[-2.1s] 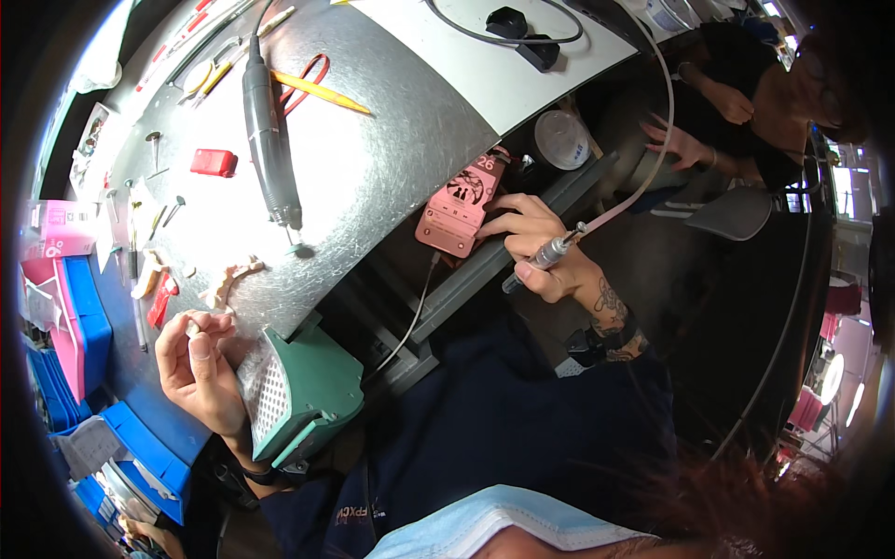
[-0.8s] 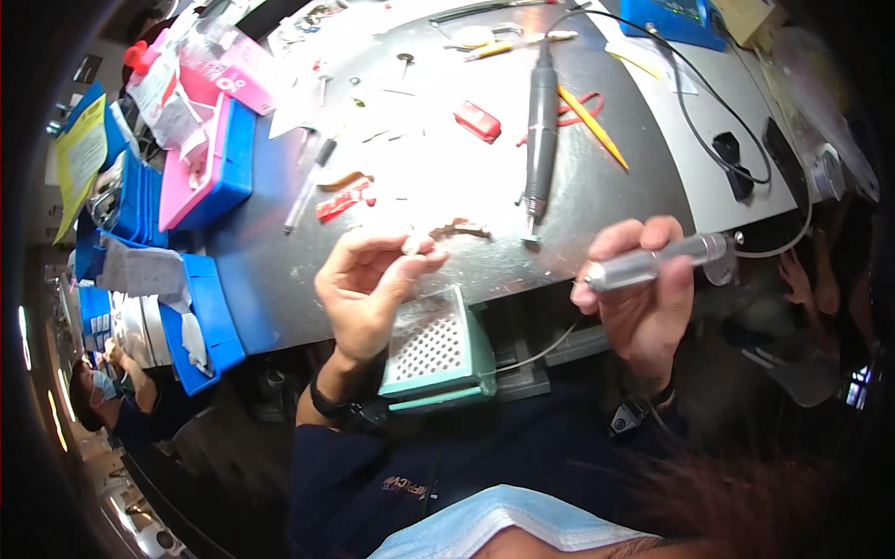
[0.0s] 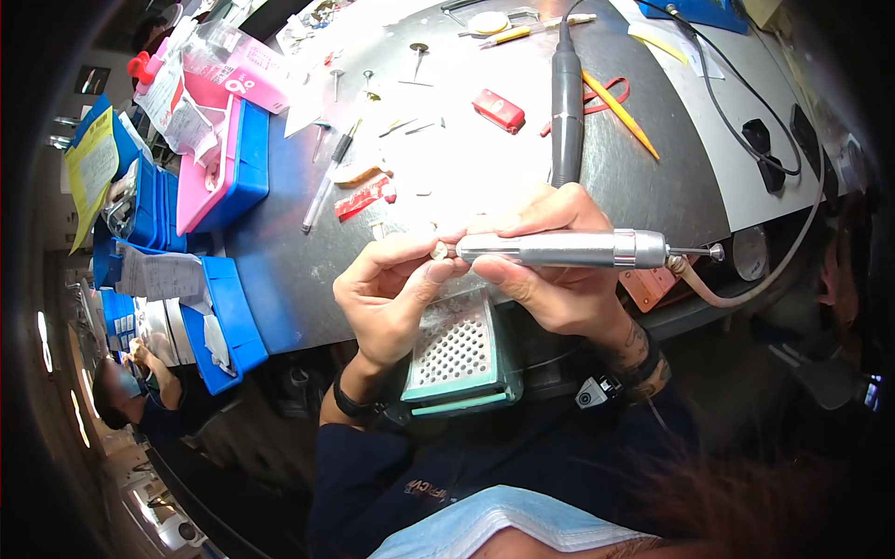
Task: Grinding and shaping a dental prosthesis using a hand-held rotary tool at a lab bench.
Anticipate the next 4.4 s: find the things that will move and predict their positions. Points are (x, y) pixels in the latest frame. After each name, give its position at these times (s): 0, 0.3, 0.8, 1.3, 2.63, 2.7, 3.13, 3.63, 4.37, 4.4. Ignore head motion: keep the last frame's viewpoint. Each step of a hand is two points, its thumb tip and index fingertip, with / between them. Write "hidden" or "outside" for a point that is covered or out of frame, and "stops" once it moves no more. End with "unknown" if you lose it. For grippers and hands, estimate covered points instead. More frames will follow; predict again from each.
silver rotary handpiece with hose: (562, 249) (559, 252) (556, 261) (601, 231) (574, 211) (577, 215) (559, 218) (577, 248) (567, 262) (567, 263)
small white dental crown: (442, 252) (443, 250) (439, 251) (416, 238) (435, 226) (433, 226) (439, 222) (445, 245) stops
left hand: (442, 269)/(431, 239) (442, 269)/(429, 241) (442, 269)/(426, 244) (420, 251)/(406, 223) (438, 242)/(430, 215) (436, 240)/(429, 213) (428, 232)/(422, 211) (446, 251)/(443, 215) (443, 263)/(435, 236) (442, 263)/(434, 237)
right hand: (487, 267)/(514, 226) (479, 270)/(510, 231) (478, 273)/(509, 235) (520, 237)/(561, 203) (492, 220)/(524, 185) (495, 221)/(528, 186) (482, 230)/(509, 197) (492, 273)/(528, 217) (486, 273)/(510, 233) (486, 273)/(510, 233)

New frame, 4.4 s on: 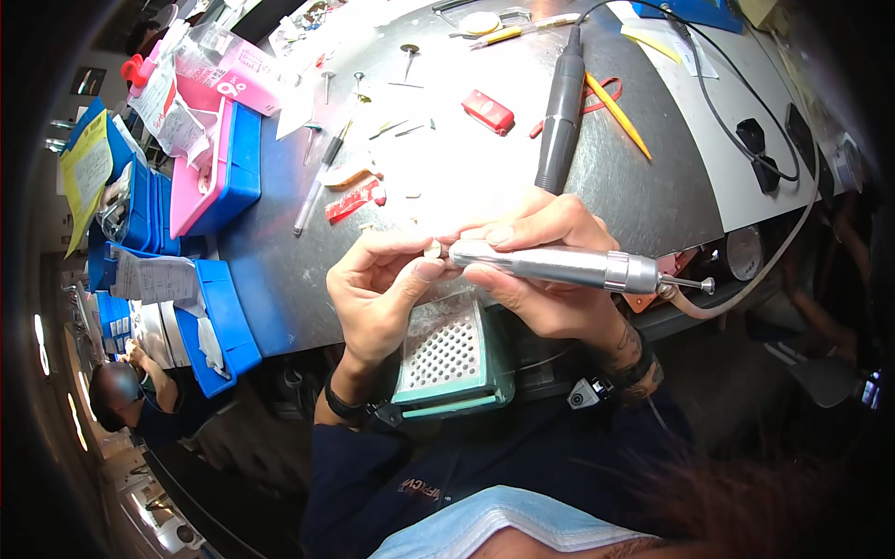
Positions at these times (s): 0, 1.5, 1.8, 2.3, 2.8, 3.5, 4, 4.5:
silver rotary handpiece with hose: (555, 264) hidden (552, 276) (551, 280) (548, 278) (560, 265) (551, 273) (529, 253)
left hand: (431, 265)/(423, 238) (432, 266)/(423, 241) (432, 267)/(422, 241) (433, 265)/(422, 240) (434, 266)/(422, 243) (432, 263)/(426, 239) (430, 261)/(426, 238) (380, 245)/(376, 231)

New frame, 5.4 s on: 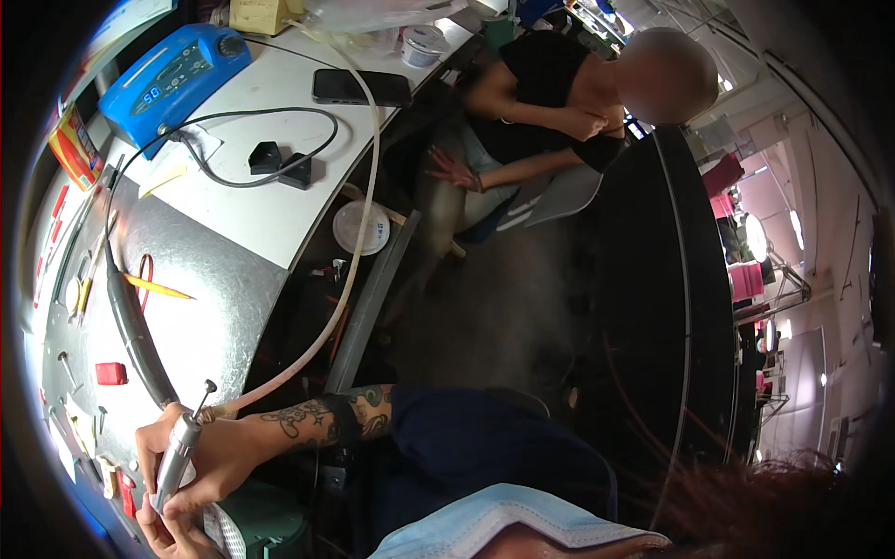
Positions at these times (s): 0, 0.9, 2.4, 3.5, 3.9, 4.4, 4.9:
silver rotary handpiece with hose: (176, 458) (239, 443) (377, 332) (371, 311) (330, 337) (190, 407) (142, 471)
right hand: (186, 519)/(162, 484) (216, 491)/(207, 459) (349, 338)/(353, 327) (345, 318)/(345, 318) (308, 365)/(293, 349) (187, 479)/(167, 454) (164, 538)/(139, 511)

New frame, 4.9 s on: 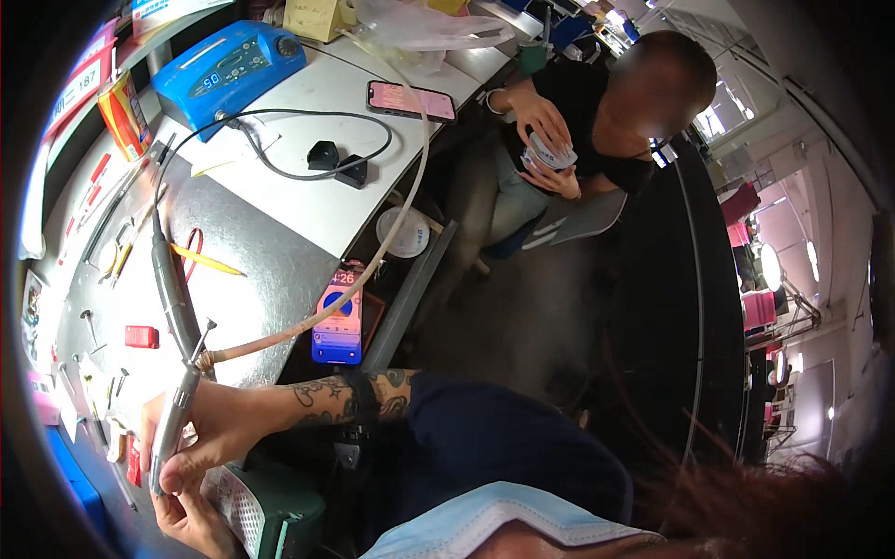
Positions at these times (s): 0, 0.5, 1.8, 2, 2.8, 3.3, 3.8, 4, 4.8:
silver rotary handpiece with hose: (172, 423) (179, 404) (217, 408) (218, 405) (222, 407) (222, 411) (227, 417) (229, 423) (221, 407)
left hand: (188, 477)/(181, 468) (180, 462)/(166, 456) (203, 468)/(185, 456) stops
right hand: (181, 491)/(157, 463) (179, 472)/(157, 446) (208, 450)/(191, 431) (210, 449)/(193, 432) (210, 450)/(194, 433) (207, 453)/(192, 433) (205, 458)/(196, 439) (205, 458)/(195, 440) (205, 450)/(194, 431)

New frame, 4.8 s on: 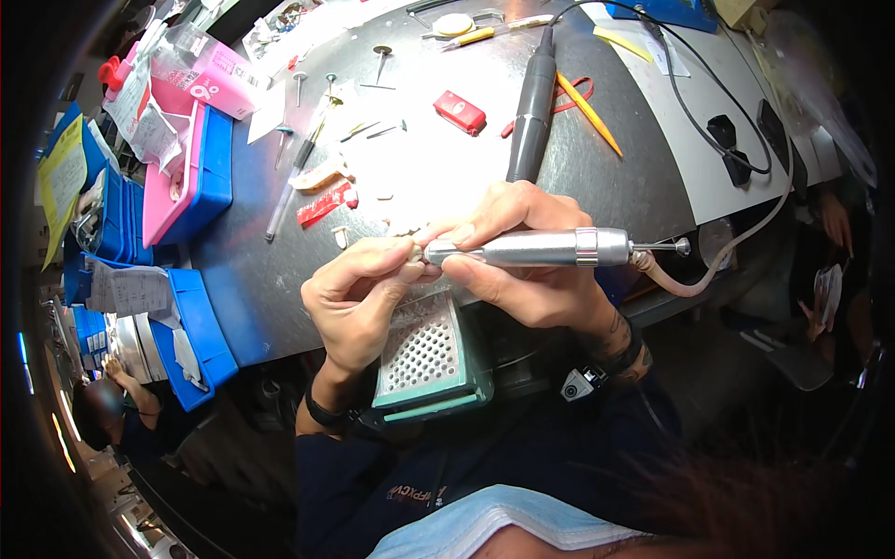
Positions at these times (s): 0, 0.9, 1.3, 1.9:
silver rotary handpiece with hose: (527, 247) (528, 257) (527, 259) (526, 266)

